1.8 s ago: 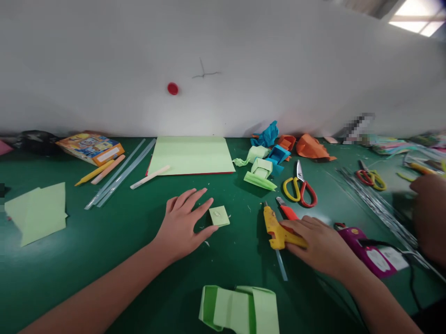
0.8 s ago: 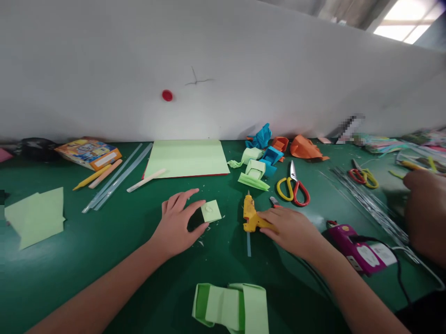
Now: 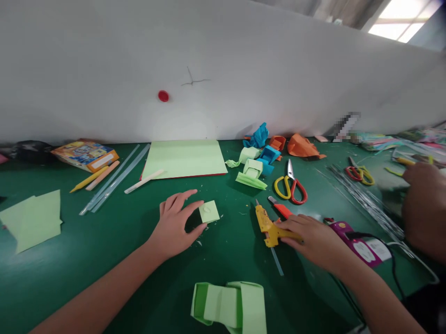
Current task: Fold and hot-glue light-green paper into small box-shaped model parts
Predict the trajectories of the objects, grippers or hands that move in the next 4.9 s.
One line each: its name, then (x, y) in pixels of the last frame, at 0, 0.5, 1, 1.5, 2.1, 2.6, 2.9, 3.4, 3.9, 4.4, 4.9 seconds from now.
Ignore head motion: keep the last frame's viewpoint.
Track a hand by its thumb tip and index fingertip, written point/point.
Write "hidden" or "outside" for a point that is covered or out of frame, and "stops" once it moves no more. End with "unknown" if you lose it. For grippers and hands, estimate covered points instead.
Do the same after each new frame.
yellow hot glue gun: (270, 230) (271, 222) (278, 225) stops
small folded light-green paper square: (209, 212) (211, 213) (231, 242) (235, 244) (258, 220) (249, 227) (239, 239) (234, 244) (233, 246) (230, 245) (231, 249)
light-green paper box with lid flap: (229, 307) (229, 307) (229, 307) (229, 307) (239, 299) (214, 262) (213, 255) (214, 253) (214, 251) (213, 250) (214, 254)
left hand: (202, 221)/(203, 205) (202, 224)/(205, 205) (216, 254)/(224, 219) (215, 254)/(222, 218) (244, 332)/(250, 261) (215, 279)/(208, 233) (214, 273)/(198, 226) (216, 274)/(194, 227) (215, 271)/(196, 228) (216, 270)/(201, 230) (218, 271)/(211, 236)
right hand: (285, 235)/(275, 227) (275, 224)/(269, 215) (250, 231)/(216, 234) (249, 236)/(219, 231) (273, 213)/(245, 207) (258, 238)/(245, 209) (245, 260)/(233, 219) (238, 265)/(241, 242) (235, 268)/(232, 245) (234, 272)/(230, 243) (234, 273)/(231, 248)

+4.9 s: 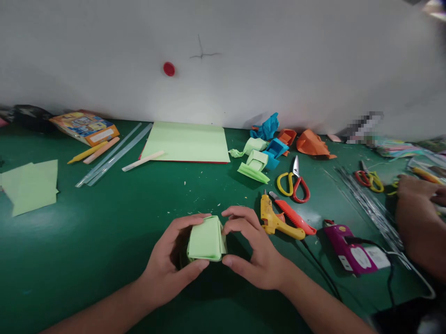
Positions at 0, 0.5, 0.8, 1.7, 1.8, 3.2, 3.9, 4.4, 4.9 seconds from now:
small folded light-green paper square: (223, 238) (233, 243) (232, 246) (233, 258) (236, 250) hidden hidden hidden hidden
light-green paper box with lid flap: (205, 240) (215, 251) (214, 255) (216, 258) (222, 242) (230, 250) (230, 250) (227, 252) (227, 252)
left hand: (207, 258)/(203, 222) (202, 265)/(208, 231) (205, 282)/(208, 242) (197, 301)/(203, 260) (196, 272)/(199, 241) (209, 260)/(211, 231) (211, 258)/(211, 229) (209, 261)/(207, 228) (210, 254)/(210, 234)
right hand: (223, 262)/(223, 237) (237, 241)/(230, 229) (233, 242)/(229, 233) (231, 274)/(215, 220) (235, 262)/(225, 207) (226, 275)/(224, 212) (227, 272)/(228, 210) (227, 274)/(230, 214) (230, 261)/(230, 228)

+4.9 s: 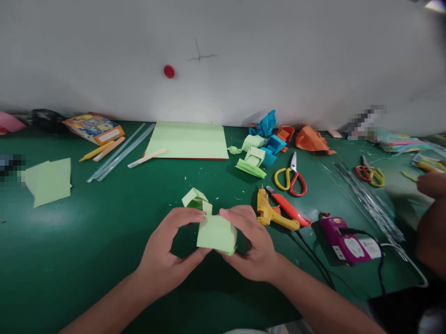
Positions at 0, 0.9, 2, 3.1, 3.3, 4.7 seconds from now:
light-green paper box with lid flap: (216, 232) (212, 233) (211, 242) (210, 247) (209, 251) (212, 242)
left hand: (205, 239)/(204, 220) (193, 245)/(201, 249) (200, 238)/(207, 250) (195, 248)/(205, 255) (196, 249)/(205, 259) (193, 245)/(201, 247)
right hand: (223, 245)/(220, 213) (218, 251)/(230, 206) (222, 249)/(211, 234) (220, 251)/(209, 232) (222, 251)/(214, 230) (224, 244)/(216, 229)

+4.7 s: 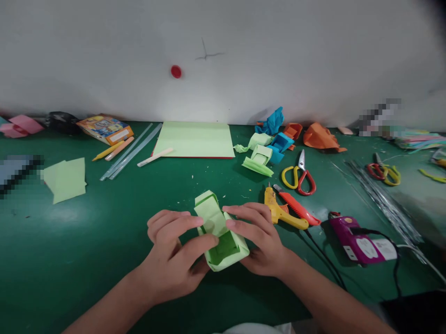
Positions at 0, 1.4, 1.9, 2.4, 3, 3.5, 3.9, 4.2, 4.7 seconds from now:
light-green paper box with lid flap: (222, 238) (222, 239) (228, 234) (228, 231) (227, 229) (224, 238) (222, 239) (223, 235) (226, 228)
left hand: (203, 241)/(211, 243) (208, 248)/(216, 259) (208, 261)/(218, 262) (185, 216)/(187, 221) (192, 219)/(194, 223) (224, 284)/(225, 257) (217, 264)/(214, 262) (216, 255)/(221, 253) (216, 247)/(224, 236)
right hand: (233, 240)/(226, 226) (235, 238)/(225, 228) (238, 239)/(234, 225) (237, 235)/(236, 225) (239, 231)/(234, 224) (235, 239)/(226, 234) (234, 238)/(223, 235) (236, 233)/(227, 229) (237, 230)/(232, 224)

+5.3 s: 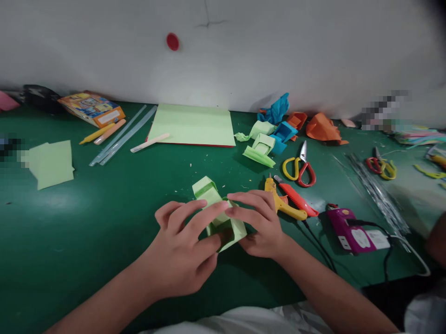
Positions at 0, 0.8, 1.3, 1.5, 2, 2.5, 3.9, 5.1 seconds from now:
light-green paper box with lid flap: (222, 222) (224, 226) (224, 226) (226, 223) (223, 232) (221, 233) (226, 220) (224, 228)
left hand: (214, 242)/(221, 242) (215, 252)/(217, 248) (201, 255)/(221, 244) (185, 245)/(207, 233) (217, 260)/(214, 258) (218, 265)/(213, 259) (191, 207)/(190, 207) (192, 197)/(200, 191)
right hand: (238, 221)/(226, 213) (235, 228)/(227, 226) (233, 228)/(230, 225) (236, 225)/(233, 221) (234, 232)/(225, 231) (233, 228)/(224, 228) (237, 222)/(232, 218) (233, 227)/(230, 215)

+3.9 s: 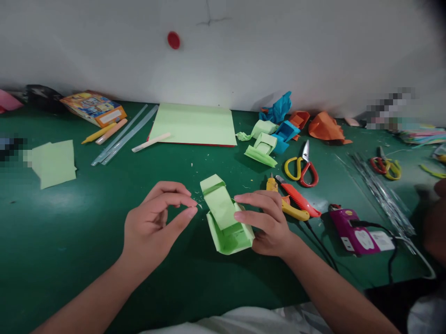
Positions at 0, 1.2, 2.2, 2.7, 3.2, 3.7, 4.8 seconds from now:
light-green paper box with lid flap: (228, 221) (225, 228) (214, 215) (212, 222) (200, 213) (201, 211) (310, 148)
left hand: (192, 207)/(191, 207) (193, 197)/(201, 191) (197, 209)/(198, 189) (201, 216)/(202, 193) (186, 204)/(190, 190) (182, 206)/(199, 193) (171, 188)/(183, 191)
right hand: (238, 222)/(234, 218) (235, 228)/(232, 215) (223, 230)/(215, 198) (222, 239)/(209, 207) (205, 229)/(197, 193) (205, 225)/(211, 199) (299, 154)/(316, 136)

